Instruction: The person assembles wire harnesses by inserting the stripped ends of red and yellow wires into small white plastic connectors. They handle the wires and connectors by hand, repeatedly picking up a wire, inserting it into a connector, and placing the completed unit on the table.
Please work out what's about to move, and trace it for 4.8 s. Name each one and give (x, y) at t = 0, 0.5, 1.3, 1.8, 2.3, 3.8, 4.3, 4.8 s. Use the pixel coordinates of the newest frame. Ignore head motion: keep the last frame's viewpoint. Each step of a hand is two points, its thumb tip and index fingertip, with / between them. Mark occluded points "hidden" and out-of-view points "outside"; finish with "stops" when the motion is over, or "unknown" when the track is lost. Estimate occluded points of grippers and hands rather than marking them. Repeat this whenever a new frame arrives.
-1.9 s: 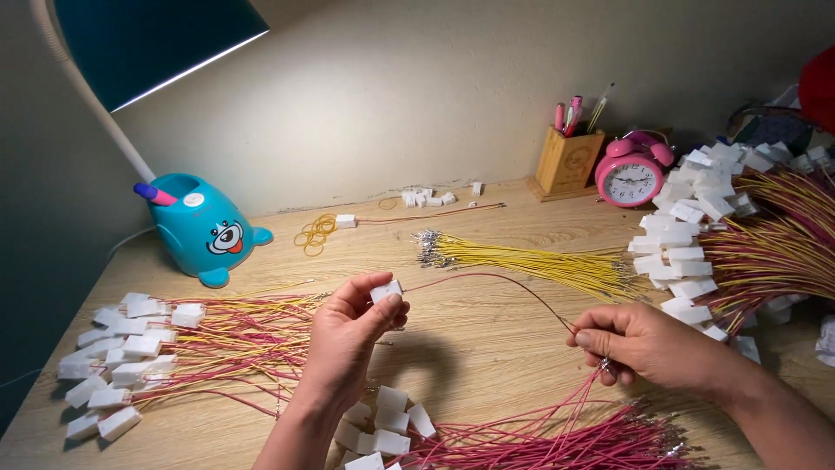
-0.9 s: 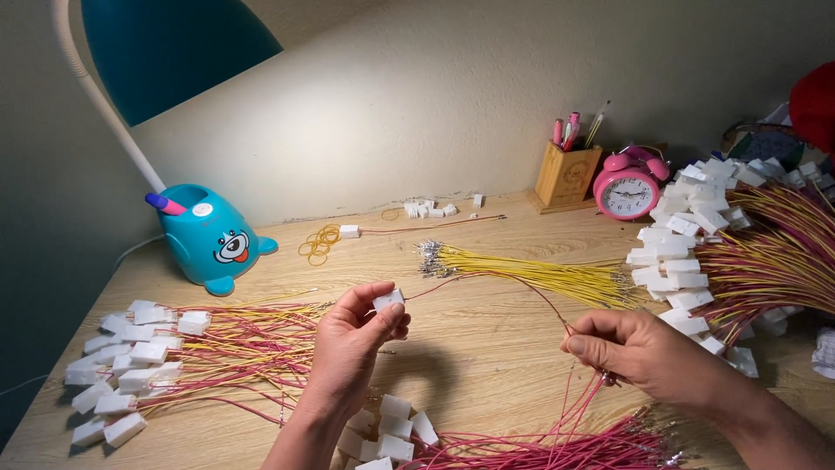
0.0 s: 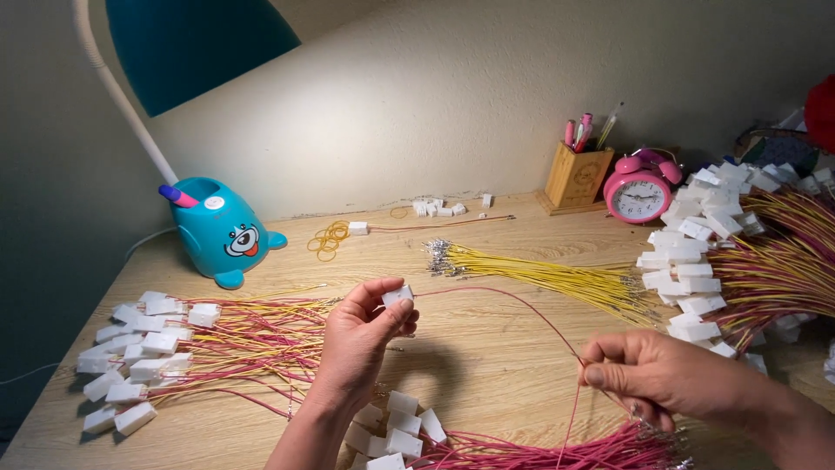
white connector with red wire: (398, 296) (399, 294) (426, 304) (432, 305) (440, 302) (429, 301) (443, 307) (443, 306)
yellow wire with metal terminals: hidden hidden (535, 266) (513, 295) (513, 304) (509, 305) (513, 311) (512, 313)
left hand: (408, 302)/(403, 284) (409, 301)/(404, 281) (422, 314)/(427, 286) (428, 319)/(428, 294) (433, 309)/(443, 286) (424, 309)/(420, 293) (437, 314)/(434, 298) (437, 313)/(437, 287)
right hand: (580, 377)/(590, 388) (582, 406)/(594, 421) (541, 274)/(530, 270) (470, 293)/(478, 302) (462, 308)/(465, 313) (479, 305)/(485, 311) stops

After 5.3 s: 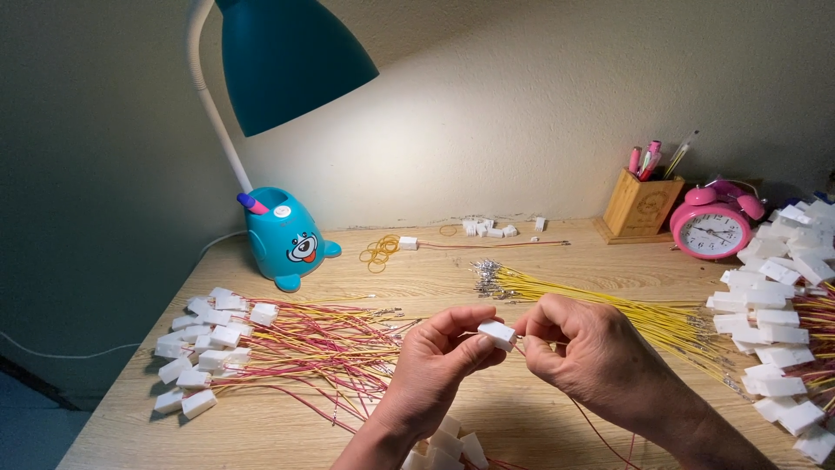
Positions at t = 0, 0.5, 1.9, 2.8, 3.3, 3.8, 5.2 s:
right hand: (534, 345)/(531, 352) (535, 347)/(533, 353) (522, 341)/(538, 355) (522, 345)/(529, 351) (518, 336)/(526, 343) (519, 334)/(502, 319) (522, 334)/(525, 327)

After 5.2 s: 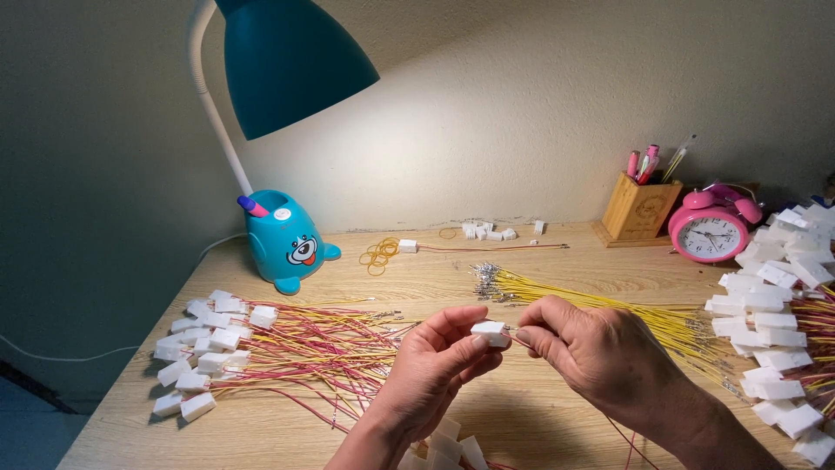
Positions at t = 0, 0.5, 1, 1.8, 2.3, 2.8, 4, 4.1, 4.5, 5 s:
left hand: (484, 340)/(486, 316) (489, 345)/(488, 317) (492, 341)/(491, 317) (493, 342)/(494, 321) (487, 337)/(489, 313) (494, 346)/(491, 317) (497, 352)/(496, 325) (495, 352)/(494, 326) stops
right hand: (522, 337)/(524, 330) (521, 335)/(532, 337) (519, 333)/(531, 336) (517, 331)/(532, 337) (517, 341)/(525, 344) (529, 340)/(540, 348) (516, 343)/(528, 353) (514, 343)/(526, 352) (515, 337)/(514, 345) (512, 335)/(517, 353)

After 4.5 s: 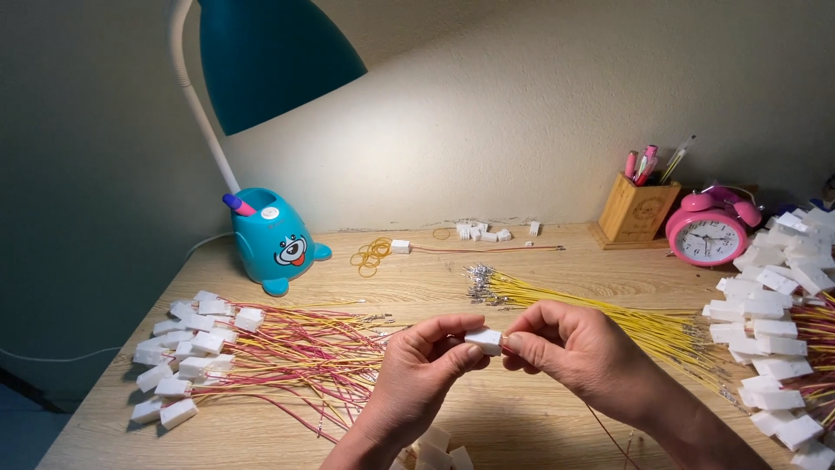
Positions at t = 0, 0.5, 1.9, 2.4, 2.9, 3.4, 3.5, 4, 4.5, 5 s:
white connector with red wire: (484, 339) (484, 341) (484, 343) (475, 340) (267, 284) (250, 319) (247, 326) stops
yellow wire with metal terminals: (558, 352) (557, 353) (557, 359) (548, 370) (403, 313) (356, 330) (346, 334) stops
white connector with red wire: hidden hidden hidden hidden (435, 436) (435, 436) (435, 436) (431, 433) (436, 443) (459, 375)
left hand: (482, 351)/(481, 322) (483, 353)/(482, 328) (481, 354)/(481, 327) (472, 349)/(472, 320) (259, 285)/(271, 267) (268, 300)/(275, 279) (331, 309)/(339, 285) (433, 440)/(446, 431) (433, 432)/(450, 439) (465, 374)/(477, 361)
right hand: (509, 342)/(507, 349) (505, 339)/(510, 359) (502, 340)/(503, 359) (505, 339)/(507, 354) (523, 341)/(525, 363) outside outside (484, 469)/outside (497, 451)/(513, 455) (514, 401)/(527, 411)

